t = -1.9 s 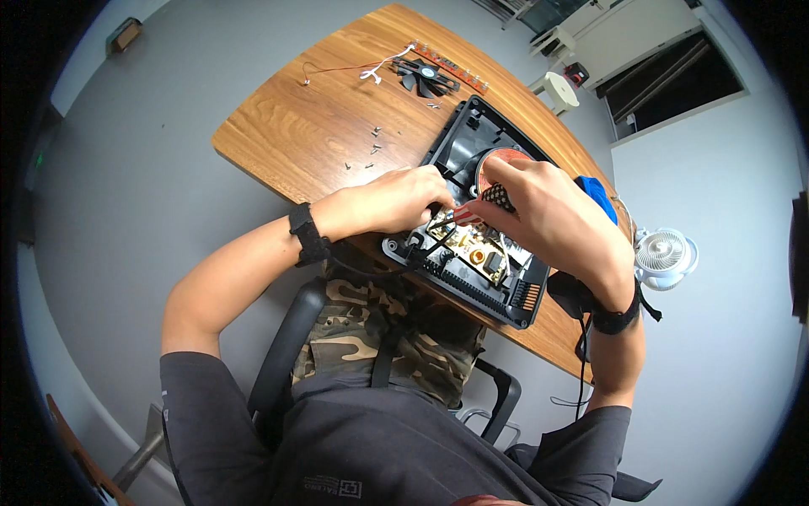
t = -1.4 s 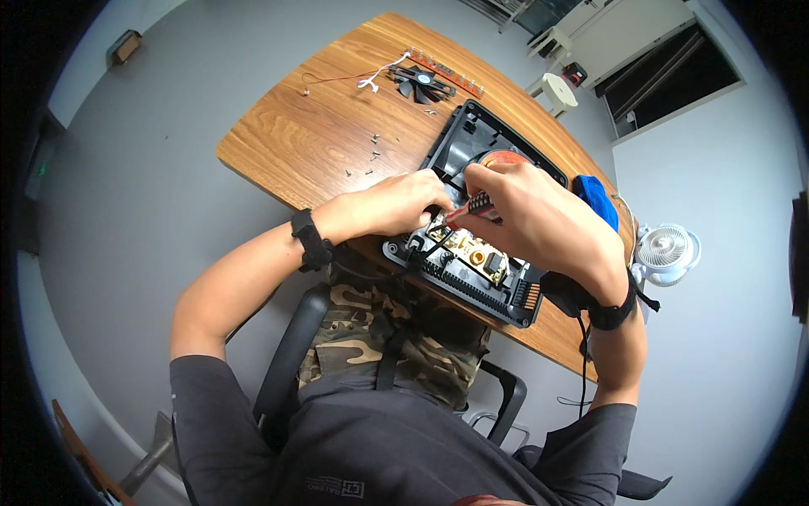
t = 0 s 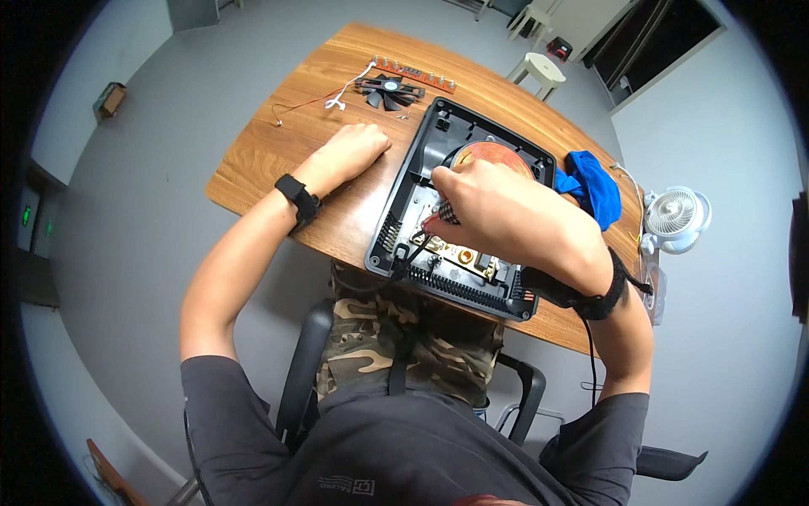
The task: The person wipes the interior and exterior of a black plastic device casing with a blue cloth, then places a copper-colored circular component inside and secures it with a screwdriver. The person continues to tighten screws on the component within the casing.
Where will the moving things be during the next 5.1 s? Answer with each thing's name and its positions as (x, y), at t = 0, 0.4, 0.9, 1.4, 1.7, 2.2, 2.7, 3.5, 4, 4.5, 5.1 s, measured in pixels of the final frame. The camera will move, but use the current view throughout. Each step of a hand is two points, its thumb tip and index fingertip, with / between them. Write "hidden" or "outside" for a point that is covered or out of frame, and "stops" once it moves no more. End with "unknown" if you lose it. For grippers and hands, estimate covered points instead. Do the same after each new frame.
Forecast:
flag-patterned screwdriver: (435, 223) (441, 220) (484, 181) (502, 191) (500, 192) (502, 192) (503, 192) (503, 193) (500, 195) (504, 196) (503, 202)
left hand: (379, 148)/(375, 149) (378, 147)/(378, 143) (399, 180)/(406, 172) (417, 192)/(439, 184) (426, 195)/(454, 184) (429, 195)/(456, 186) (426, 193)/(455, 184) (428, 192)/(456, 182) (425, 196)/(444, 181) (426, 195)/(424, 187) (402, 252)/(447, 177)
right hand: (440, 222)/(459, 202) (443, 217)/(457, 196) (497, 183)/(511, 158) (509, 198)/(525, 175) (506, 201)/(522, 178) (505, 207)/(522, 181) (505, 209)/(521, 180) (507, 207)/(527, 183) stops

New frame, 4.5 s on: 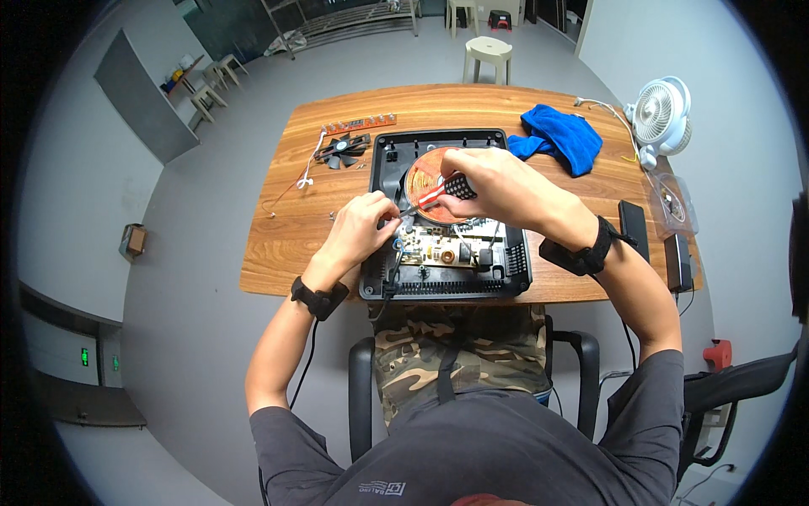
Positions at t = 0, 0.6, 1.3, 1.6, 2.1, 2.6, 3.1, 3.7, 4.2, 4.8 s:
flag-patterned screwdriver: (435, 194) (438, 198) (420, 201) (418, 201) (416, 201) (417, 200) (401, 200) (400, 197) (400, 199) (398, 205)
left hand: (396, 222)/(391, 216) (399, 275)/(404, 199) (405, 267)/(398, 194) (404, 266)/(399, 196) (404, 265)/(401, 201) (404, 264)/(401, 204) (403, 264)/(400, 206) (399, 262)/(398, 206) (401, 264)/(399, 208) (404, 267)/(398, 213)
right hand: (445, 203)/(449, 174) (446, 205)/(453, 176) (425, 206)/(433, 182) (424, 206)/(431, 182) (421, 207)/(428, 184) (423, 204)/(430, 182) (403, 197)/(399, 165) (398, 181)/(398, 159) (398, 190)/(394, 161) (394, 196)/(391, 166)

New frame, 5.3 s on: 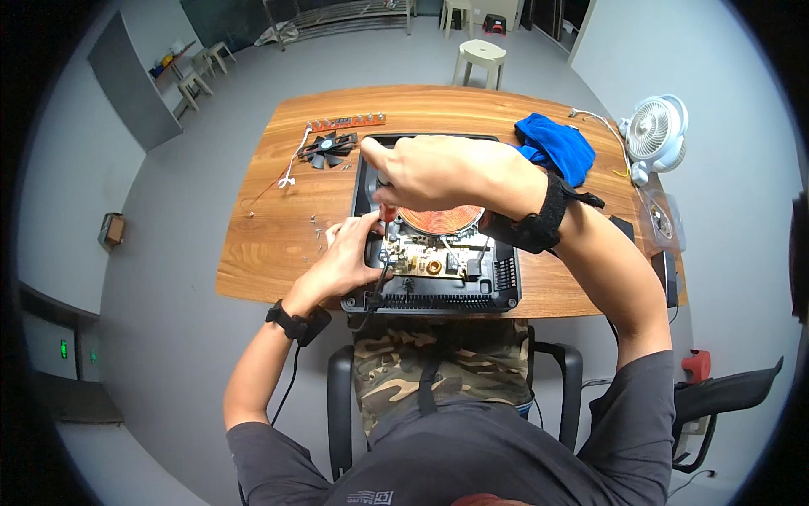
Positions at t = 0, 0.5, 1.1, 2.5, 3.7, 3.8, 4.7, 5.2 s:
flag-patterned screwdriver: (388, 210) (379, 211) (351, 219) (346, 220) (370, 216) (378, 215) (460, 155) (548, 175)
left hand: (387, 276)/(383, 219) (389, 273)/(385, 220) (385, 270)/(388, 213) (389, 268)/(391, 211) (387, 271)/(388, 210) (391, 274)/(390, 211) (392, 272)/(382, 199) (386, 274)/(381, 204)
right hand: (377, 194)/(389, 163) (379, 189)/(402, 174) (377, 193)/(401, 172) (381, 198)/(384, 173) (395, 205)/(410, 185) (403, 205)/(418, 185) (480, 142)/(491, 141) (552, 177)/(554, 168)

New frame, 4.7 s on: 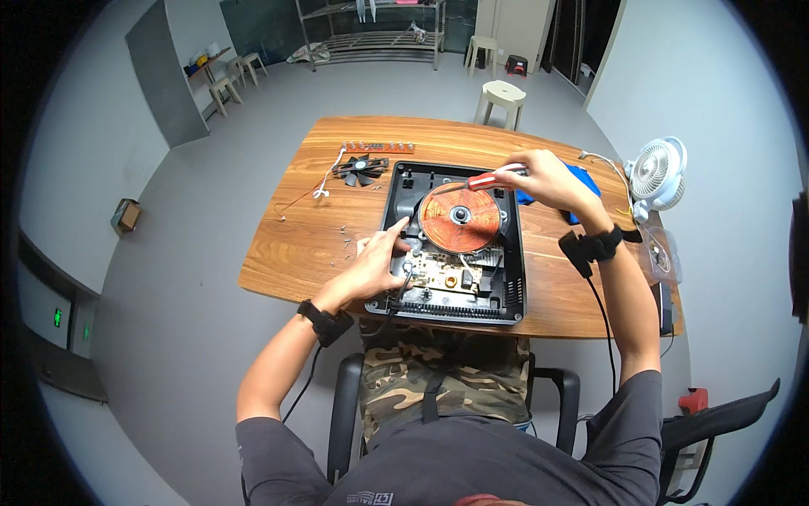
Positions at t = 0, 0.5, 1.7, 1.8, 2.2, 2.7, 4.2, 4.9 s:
flag-patterned screwdriver: (483, 181) (554, 205) (556, 243) (568, 221) stops
round copper induction coil: (460, 218) (460, 218) (460, 218) (460, 218) (458, 217) (459, 218) (449, 256) (451, 256)
left hand: (408, 286)/(406, 220) (402, 288)/(405, 224) (383, 268)/(404, 226) (386, 246)/(404, 219) (418, 225)/(409, 210) (423, 225)/(412, 216) (411, 271)/(386, 266) (433, 293)/(446, 245)
right hand: (497, 175)/(505, 175) (557, 211)/(559, 203) (551, 249)/(561, 253) (551, 225)/(560, 227) (482, 210)/(491, 205) (484, 208)/(486, 197) (495, 237)/(488, 222) (487, 242)/(482, 233)

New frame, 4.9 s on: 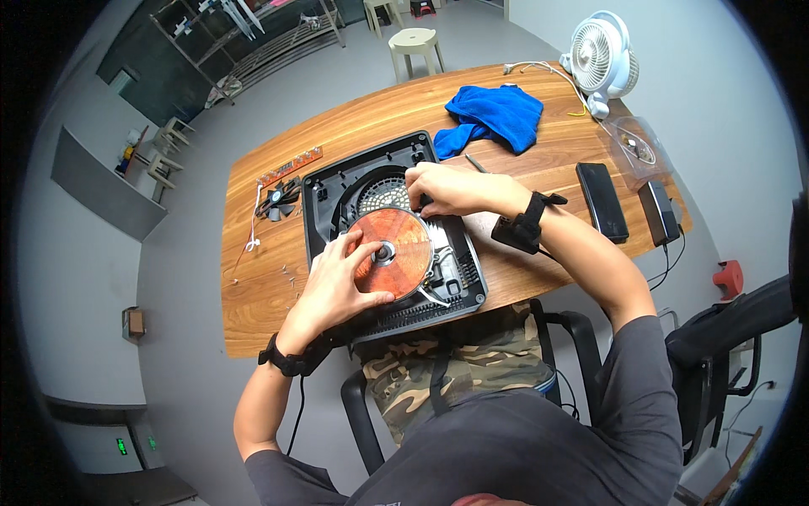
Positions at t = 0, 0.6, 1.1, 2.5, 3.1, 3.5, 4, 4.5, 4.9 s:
flag-patterned screwdriver: (479, 167) (479, 167) (479, 167) (493, 185) (494, 186) (492, 186) (483, 155) (387, 275) (390, 281)
left hand: (387, 300)/(378, 244) (386, 307)/(376, 251) (389, 308)/(378, 252) (289, 275)/(285, 268) (292, 257)/(287, 255) (284, 254)/(287, 253) (303, 250)/(301, 247) (343, 263)/(344, 253) (349, 265)/(351, 254)
right hand: (425, 217)/(417, 210) (425, 224)/(421, 215) (427, 221)/(423, 214) (520, 201)/(509, 168) (518, 201)/(508, 168) (517, 201)/(508, 171) (513, 168)/(504, 139) (445, 245)/(427, 221) (445, 246)/(425, 225)

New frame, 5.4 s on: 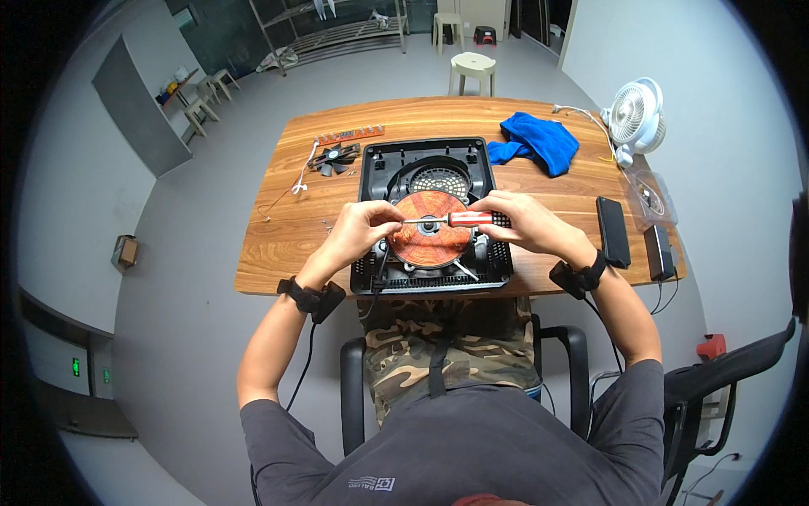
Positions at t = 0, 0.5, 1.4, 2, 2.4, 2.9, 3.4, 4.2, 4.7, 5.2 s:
flag-patterned screwdriver: (463, 219) (468, 204) (481, 204) (464, 222) (446, 225) (428, 229) (422, 233) (401, 248) hidden hidden
round copper induction coil: (430, 229) (430, 229) (430, 228) (431, 229) (433, 228) (430, 227) (429, 227) (431, 260) hidden hidden
small metal screw: (403, 223) (400, 218) (411, 221) (404, 250) (402, 257) (395, 256) (395, 259) hidden hidden hidden
left hand: (396, 227)/(400, 220) (401, 235)/(404, 207) (406, 270)/(410, 221) (406, 275)/(416, 232) (409, 274)/(416, 231) (411, 274)/(416, 229) (412, 274)/(415, 229) (410, 276)/(409, 237) (411, 271)/(406, 237) (409, 276)/(402, 242)
right hand: (483, 231)/(475, 210) (485, 213)/(486, 192) (500, 213)/(500, 188) (483, 231)/(486, 194) (469, 233)/(460, 198) (442, 239)/(431, 205) (438, 242)/(426, 209) (389, 225)/(406, 198) (399, 226)/(405, 214) (395, 230)/(400, 216)

